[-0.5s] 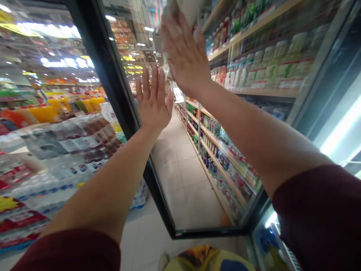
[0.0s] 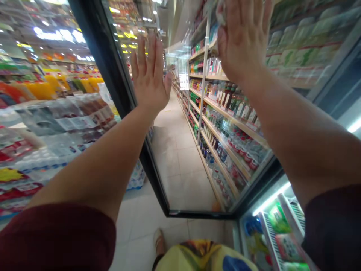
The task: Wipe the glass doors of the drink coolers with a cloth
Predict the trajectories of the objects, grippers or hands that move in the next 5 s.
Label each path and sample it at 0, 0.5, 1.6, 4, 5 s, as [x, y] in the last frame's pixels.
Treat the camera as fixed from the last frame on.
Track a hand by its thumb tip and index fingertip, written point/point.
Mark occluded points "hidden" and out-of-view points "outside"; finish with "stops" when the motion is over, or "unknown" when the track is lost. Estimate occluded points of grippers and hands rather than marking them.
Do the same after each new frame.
crumpled beige cloth: [223, 19] [247, 75] [206, 67] [197, 42] [279, 30]
left hand: [171, 75]/[160, 42] [170, 75]/[160, 47] [172, 75]/[163, 46] stops
right hand: [219, 38]/outside [229, 98]/[241, 72] [200, 98]/[194, 73] [193, 33]/[202, 4] [282, 11]/outside

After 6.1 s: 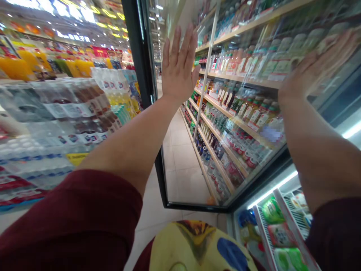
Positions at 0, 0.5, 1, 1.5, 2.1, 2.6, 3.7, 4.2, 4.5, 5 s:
crumpled beige cloth: [326, 47] [273, 23] [223, 23] [235, 9] [243, 17] [237, 6] [231, 21] [256, 7] [228, 40] [265, 5]
right hand: [295, 63]/[331, 42] [279, 4]/outside [220, 39]/outside [227, 26]/outside [237, 34]/outside [219, 48]/[226, 5] [218, 64]/[219, 26] [232, 53]/[243, 14] [222, 75]/[217, 41] [239, 56]/[249, 16]

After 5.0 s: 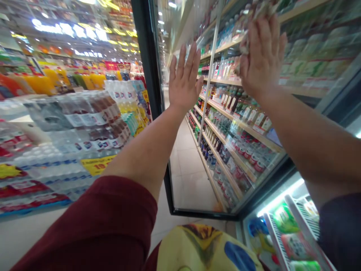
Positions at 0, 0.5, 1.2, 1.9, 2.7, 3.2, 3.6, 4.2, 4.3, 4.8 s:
crumpled beige cloth: [258, 23] [258, 20] [246, 13] [241, 23] [248, 18] [264, 5] [243, 21] [244, 68] [273, 66] [287, 94]
left hand: [202, 78]/[205, 48] [203, 78]/[205, 49] [204, 78]/[205, 47] [200, 79]/[200, 51] [204, 77]/[199, 51] [196, 95]/[194, 71] stops
right hand: [239, 65]/[245, 31] [239, 52]/[252, 16] [238, 35]/outside [233, 49]/[241, 9] [238, 46]/[248, 5] [237, 51]/[246, 13] [225, 59]/[225, 27] [236, 95]/[235, 74] [247, 92]/[256, 68] [276, 103]/[287, 84]

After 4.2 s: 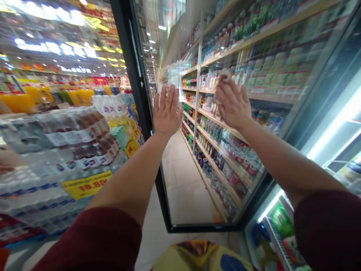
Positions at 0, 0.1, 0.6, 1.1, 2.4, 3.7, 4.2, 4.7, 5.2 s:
crumpled beige cloth: [224, 83] [248, 80] [264, 102] [246, 109] [217, 64] [199, 84] [242, 58] [236, 63] [199, 77]
right hand: [220, 106]/[217, 88] [230, 103]/[235, 82] [256, 110]/[263, 94] [238, 122]/[242, 105] [204, 91]/[201, 70] [201, 105]/[194, 86] [224, 88]/[228, 66] [216, 93]/[218, 71] [202, 97]/[195, 78]

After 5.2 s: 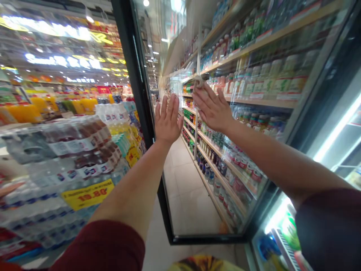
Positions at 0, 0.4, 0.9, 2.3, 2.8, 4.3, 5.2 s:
crumpled beige cloth: [199, 87] [186, 93] [198, 85] [240, 91] [237, 93] [198, 108] [219, 85]
right hand: [202, 105]/[195, 87] [191, 111]/[181, 96] [201, 107]/[193, 90] [225, 110]/[229, 89] [225, 111]/[227, 93] [202, 122]/[194, 108] [208, 112]/[207, 93]

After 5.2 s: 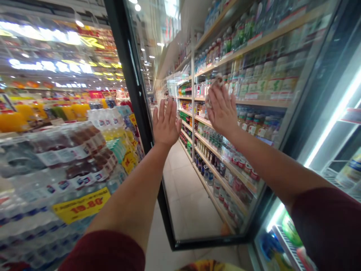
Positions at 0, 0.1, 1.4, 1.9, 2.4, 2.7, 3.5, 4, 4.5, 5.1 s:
crumpled beige cloth: [216, 87] [219, 87] [196, 106] [208, 100] [240, 88] [215, 110] [220, 112] [235, 115] [194, 134] [219, 121]
left hand: [182, 119]/[176, 101] [182, 119]/[176, 102] [183, 119]/[176, 102] [182, 119]/[176, 102] [183, 119]/[175, 102] [185, 118]/[174, 101] [184, 125]/[175, 108] [182, 152]/[179, 140] [179, 162]/[173, 151] [179, 163]/[173, 152]
right hand: [207, 114]/[204, 95] [207, 114]/[204, 96] [198, 122]/[192, 107] [206, 120]/[201, 104] [221, 115]/[224, 98] [216, 128]/[210, 114] [217, 131]/[213, 117] [219, 137]/[220, 122] [199, 144]/[193, 134] [205, 140]/[205, 126]

